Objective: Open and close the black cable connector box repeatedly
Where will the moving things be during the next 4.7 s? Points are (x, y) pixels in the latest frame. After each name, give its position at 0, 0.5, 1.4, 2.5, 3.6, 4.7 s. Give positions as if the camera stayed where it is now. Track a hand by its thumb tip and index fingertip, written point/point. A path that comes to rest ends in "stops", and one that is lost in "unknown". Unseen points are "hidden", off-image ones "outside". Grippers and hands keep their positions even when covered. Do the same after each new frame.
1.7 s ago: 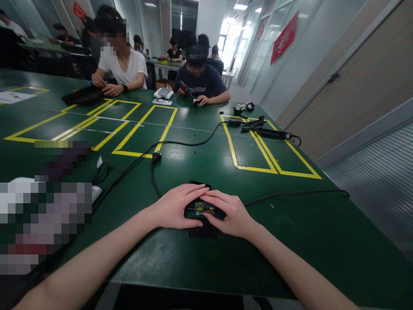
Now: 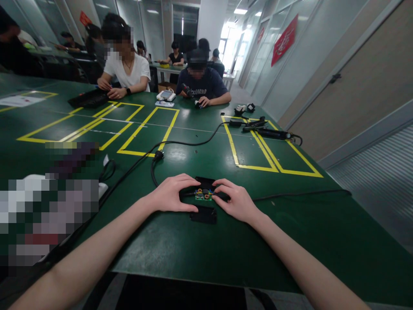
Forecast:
green circuit board with attached black power cable: (204, 195) (204, 197) (206, 193) (206, 191) (208, 200) (209, 203)
black connector box bottom shell: (203, 215) (201, 213) (204, 209) (207, 203) (206, 206) (208, 209)
left hand: (198, 212)/(203, 186) (195, 201)/(202, 189) (195, 197)/(201, 189) (196, 195)/(200, 186) (196, 186)/(185, 198) (202, 212)/(204, 198)
right hand: (214, 196)/(215, 197) (209, 204)/(214, 199) (216, 194)/(216, 195) (216, 191)/(217, 190) (218, 194)/(223, 204) (223, 206)/(229, 211)

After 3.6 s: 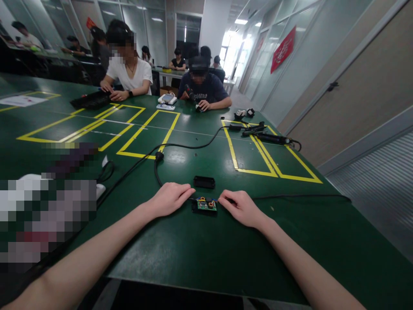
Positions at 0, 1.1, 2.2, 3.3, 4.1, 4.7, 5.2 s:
black connector box top cover: (205, 182) (205, 182) (205, 181) (208, 198) (207, 199) (208, 197) (208, 202)
left hand: (194, 190)/(183, 201) (200, 216)/(202, 202) (207, 222)/(208, 189) (204, 223)/(215, 194) (204, 222)/(213, 192) (204, 221)/(213, 191) (206, 219)/(209, 200)
right hand: (217, 198)/(222, 208) (221, 211)/(227, 216) (216, 192)/(211, 182) (214, 205)/(211, 194) (214, 201)/(215, 200) (215, 200)/(215, 198) (215, 205)/(218, 206)

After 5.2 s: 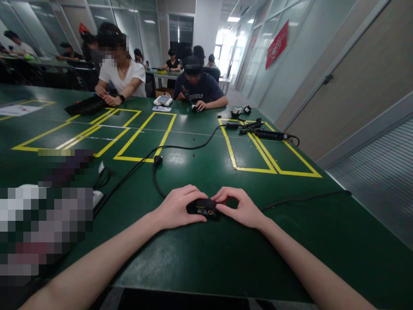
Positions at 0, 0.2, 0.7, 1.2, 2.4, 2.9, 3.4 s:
black connector box bottom shell: (206, 217) (207, 215) (207, 212) (208, 210) stops
left hand: (206, 220)/(208, 200) (208, 215)/(205, 206) (205, 212)/(204, 204) (204, 210)/(208, 200) (205, 209)/(202, 200) (206, 212)/(205, 199) (205, 207)/(208, 197)
right hand: (214, 205)/(218, 207) (213, 219)/(219, 212) (212, 212)/(214, 208) (211, 210)/(208, 203) (210, 209)/(206, 197) (210, 211)/(208, 203) (207, 210)/(207, 205)

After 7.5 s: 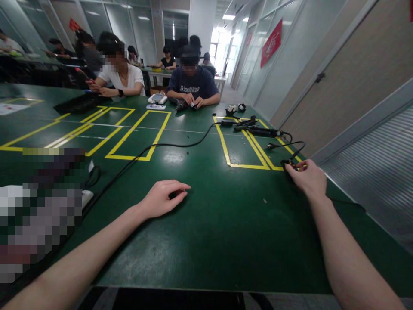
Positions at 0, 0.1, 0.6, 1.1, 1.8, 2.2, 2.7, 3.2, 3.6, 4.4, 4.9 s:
green circuit board with attached black power cable: (298, 167) (298, 167) hidden hidden (212, 217) (213, 206) (207, 191) (206, 187) (204, 189) stops
black connector box top cover: (289, 162) (289, 163) hidden hidden (200, 202) (202, 196) (197, 182) (200, 176) stops
black connector box bottom shell: (287, 171) (286, 172) hidden hidden (205, 232) (206, 221) (204, 214) (203, 207) (203, 207) (202, 206) (201, 202)
left hand: (185, 193)/(191, 191) (185, 193)/(191, 191) (185, 193)/(190, 193) (186, 194)/(191, 194) (200, 224)/(198, 212) (199, 213)/(201, 204) (197, 205)/(195, 188) (195, 201)/(193, 184) (195, 200)/(191, 181) (194, 198)/(195, 184) (190, 192)/(196, 184)

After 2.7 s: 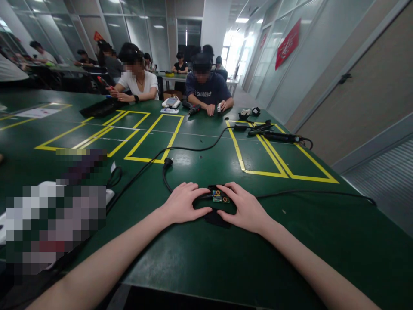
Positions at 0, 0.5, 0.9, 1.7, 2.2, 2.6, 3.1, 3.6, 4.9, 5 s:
green circuit board with attached black power cable: (220, 196) (220, 192) (218, 194) (214, 198) (215, 196) (216, 193) (220, 207) (217, 201) (214, 193) (214, 192)
black connector box bottom shell: (217, 220) (216, 213) (216, 213) (216, 212) (216, 208) (217, 207) (217, 207) (217, 207) (216, 198) (216, 198)
left hand: (210, 210)/(208, 193) (208, 206)/(206, 188) (209, 205)/(204, 185) (207, 203)/(208, 189) (203, 197)/(209, 189) (203, 193)/(205, 192) (206, 203)/(205, 205) (206, 202)/(209, 199) (205, 198)/(207, 190) (204, 197)/(206, 192)
right hand: (219, 210)/(214, 188) (235, 196)/(233, 195) (234, 195)/(228, 195) (220, 206)/(220, 192) (221, 200)/(222, 193) (226, 193)/(224, 188) (230, 198)/(236, 207) (230, 195)/(231, 203) (228, 189)/(227, 196) (227, 190)/(226, 195)

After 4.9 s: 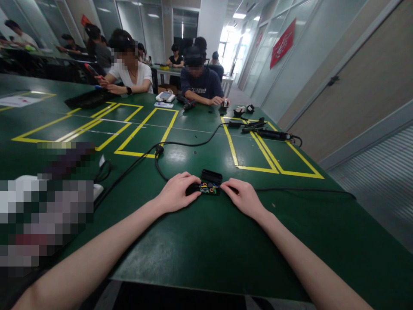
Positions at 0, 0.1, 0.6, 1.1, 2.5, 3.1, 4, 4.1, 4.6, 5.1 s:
black connector box top cover: (212, 177) (212, 177) (212, 177) (211, 178) (209, 189) (209, 190) (212, 196) (211, 195) (213, 191) (220, 191)
black connector box bottom shell: (209, 193) (209, 193) (209, 193) (208, 198) (207, 198) (207, 199) (209, 207) (208, 206) (208, 204) (213, 207)
left hand: (198, 193)/(201, 185) (198, 192)/(200, 187) (198, 195)/(199, 191) (199, 197)/(204, 180) (196, 200)/(195, 191) (199, 200)/(204, 189) (207, 206)/(211, 197) (207, 207)/(212, 194) (205, 204)/(209, 192) (207, 202)/(212, 188)
right hand: (221, 185)/(220, 191) (221, 185)/(219, 190) (221, 192)/(220, 194) (217, 189)/(211, 186) (216, 199)/(216, 194) (212, 203)/(213, 196) (207, 208)/(207, 199) (208, 208)/(207, 199) (211, 208)/(208, 198) (217, 211)/(215, 201)

